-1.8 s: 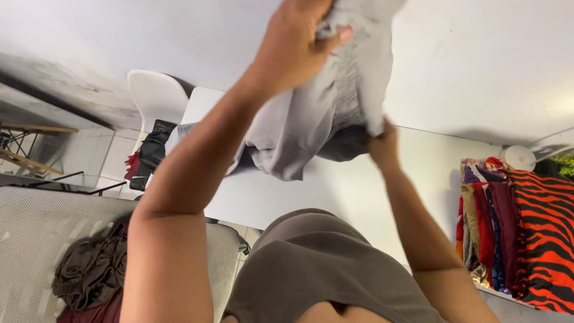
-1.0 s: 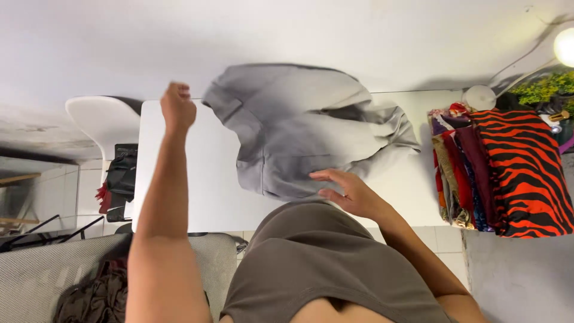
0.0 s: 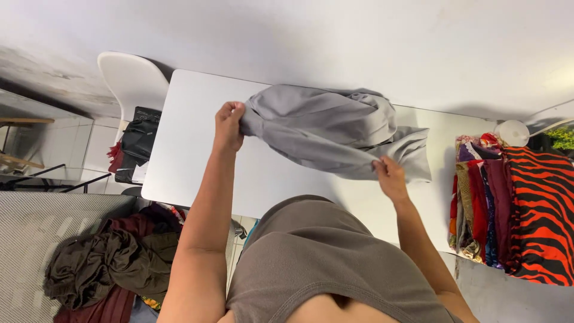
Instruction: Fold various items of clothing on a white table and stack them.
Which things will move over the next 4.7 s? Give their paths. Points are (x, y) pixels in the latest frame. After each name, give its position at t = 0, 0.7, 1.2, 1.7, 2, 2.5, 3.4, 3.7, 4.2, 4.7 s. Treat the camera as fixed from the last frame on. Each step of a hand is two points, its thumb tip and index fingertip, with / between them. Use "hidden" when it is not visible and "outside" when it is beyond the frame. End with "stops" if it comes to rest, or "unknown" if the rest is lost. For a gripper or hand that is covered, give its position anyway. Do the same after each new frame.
light gray trousers: (332, 130) (336, 129) (348, 145) (356, 99) (335, 118) (334, 149) (277, 105) (290, 38) (301, 132) (288, 140)
left hand: (242, 103)/(242, 105) (286, 114)/(289, 89) (314, 143)/(299, 124) (242, 99)/(245, 89) (309, 102)/(301, 36) outside/(196, 14) (164, 19)/(193, 2) outside (168, 169)/(177, 159) (174, 165)/(171, 169)
right hand: (374, 163)/(374, 163) (354, 130)/(362, 111) (306, 107)/(313, 101) (407, 52)/(412, 57) (350, 88)/(350, 85) (356, 145)/(355, 137) (399, 148)/(404, 137) (548, 95)/(565, 83) (451, 185)/(449, 168) (426, 198)/(432, 199)

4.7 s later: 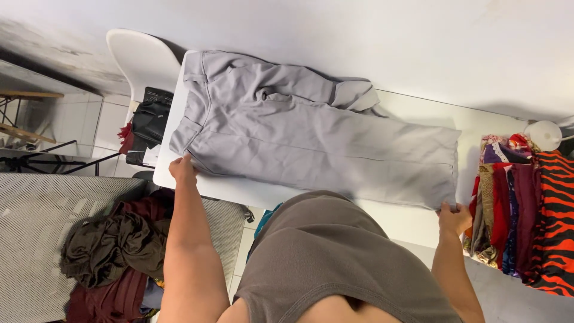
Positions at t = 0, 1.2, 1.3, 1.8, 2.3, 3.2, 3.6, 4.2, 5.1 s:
light gray trousers: (305, 133) (312, 138) (312, 138) (313, 130) (322, 124) (319, 126) (316, 136) (311, 143) (319, 137)
left hand: (188, 152)/(185, 156) (232, 156)/(212, 141) (232, 154)/(209, 139) (224, 84)/(221, 60) (223, 73)/(222, 50) (201, 62)/(199, 54) (183, 91)/(182, 86) (186, 91)/(183, 86) (182, 87)/(180, 85)
right hand: (445, 202)/(451, 204) (426, 183)/(442, 181) (430, 170)/(443, 168) (375, 103)/(391, 89) (442, 103)/(442, 95) (465, 83)/(465, 81) (461, 178)/(461, 165) (419, 136)/(433, 135) (431, 129)/(429, 128)

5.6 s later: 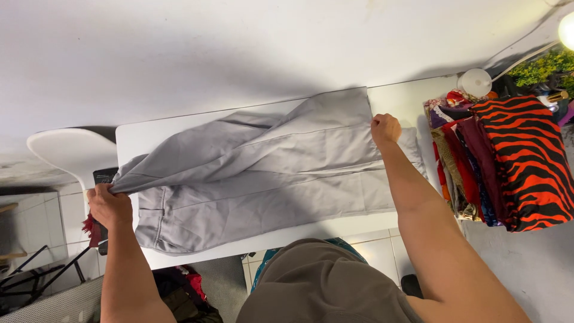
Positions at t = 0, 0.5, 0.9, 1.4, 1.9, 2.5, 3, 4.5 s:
light gray trousers: (274, 172) (272, 183) (287, 192) (285, 195) (285, 195) (276, 202) (271, 200) (283, 191)
left hand: (114, 190)/(112, 189) (95, 205)/(97, 200) (156, 258)/(155, 249) (146, 247)/(135, 247) (164, 233)/(144, 236) (98, 208)/(104, 213) (106, 221)/(86, 222) (161, 246)/(156, 255)
right hand: (372, 122)/(373, 122) (466, 57)/(469, 56) (453, 174)/(455, 174) (421, 183)/(424, 185) (431, 173)/(435, 172) (445, 135)/(448, 137) (432, 145)/(440, 144) (426, 200)/(431, 199)

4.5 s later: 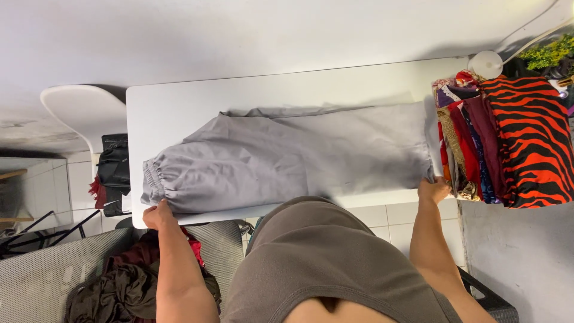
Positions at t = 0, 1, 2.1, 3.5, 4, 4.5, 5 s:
light gray trousers: (287, 157) (277, 141) (286, 160) (276, 164) (273, 159) (277, 159) (280, 158)
left hand: (164, 200)/(159, 207) (77, 129)/(51, 131) (155, 201)/(136, 205) (220, 180)/(199, 163) (219, 179)/(199, 162) (219, 177)/(197, 161) (194, 169)/(172, 155)
right hand: (428, 178)/(433, 178) (486, 76)/(503, 80) (421, 183)/(430, 184) (228, 121)/(230, 114) (223, 114)/(221, 109) (225, 108)/(222, 98) (301, 109)/(294, 104)

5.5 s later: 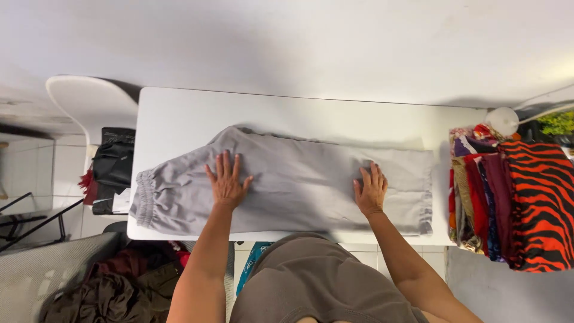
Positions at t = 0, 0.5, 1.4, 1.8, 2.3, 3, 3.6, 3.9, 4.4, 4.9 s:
light gray trousers: (287, 186) (287, 186) (292, 189) (290, 193) (285, 204) (284, 206) (288, 207) (290, 208) (295, 205) (291, 207)
left hand: (252, 177)/(237, 154) (250, 167)/(232, 146) (228, 143)/(229, 137) (222, 153)/(226, 148) (214, 219)/(217, 211) (211, 211)/(215, 207) (202, 213)/(204, 208) (172, 185)/(178, 171) (174, 177)/(176, 173) (176, 177)/(166, 181)
right hand: (355, 179)/(361, 168) (427, 167)/(445, 162) (353, 159)/(344, 142) (389, 171)/(383, 160) (427, 205)/(424, 193) (427, 202)/(427, 199) (414, 207)/(412, 199) (327, 199)/(326, 195) (276, 225)/(269, 211) (311, 214)/(313, 200)

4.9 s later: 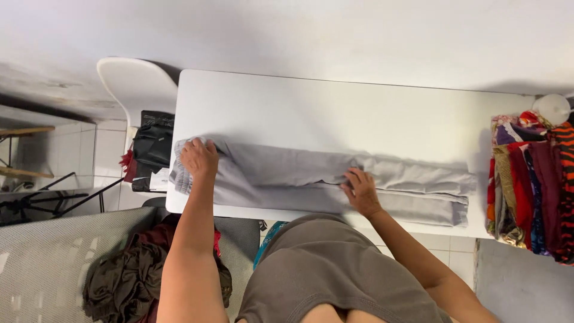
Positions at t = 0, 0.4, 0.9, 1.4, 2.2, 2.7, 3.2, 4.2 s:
light gray trousers: (318, 182) (318, 179) (317, 173) (312, 175) (269, 174) (254, 172) (250, 174) (256, 175)
left hand: (212, 142)/(203, 146) (216, 138)/(213, 140) (292, 177)/(288, 153) (300, 173)/(287, 149) (339, 164)/(353, 163) (282, 179)/(284, 174) (253, 174)/(250, 171) (258, 171)/(252, 176)
right hand: (341, 187)/(344, 174) (427, 192)/(437, 186) (459, 176)/(475, 180) (450, 185)/(469, 190) (359, 179)/(365, 160) (332, 172)/(333, 157) (333, 161)/(334, 158) (337, 174)/(344, 179)

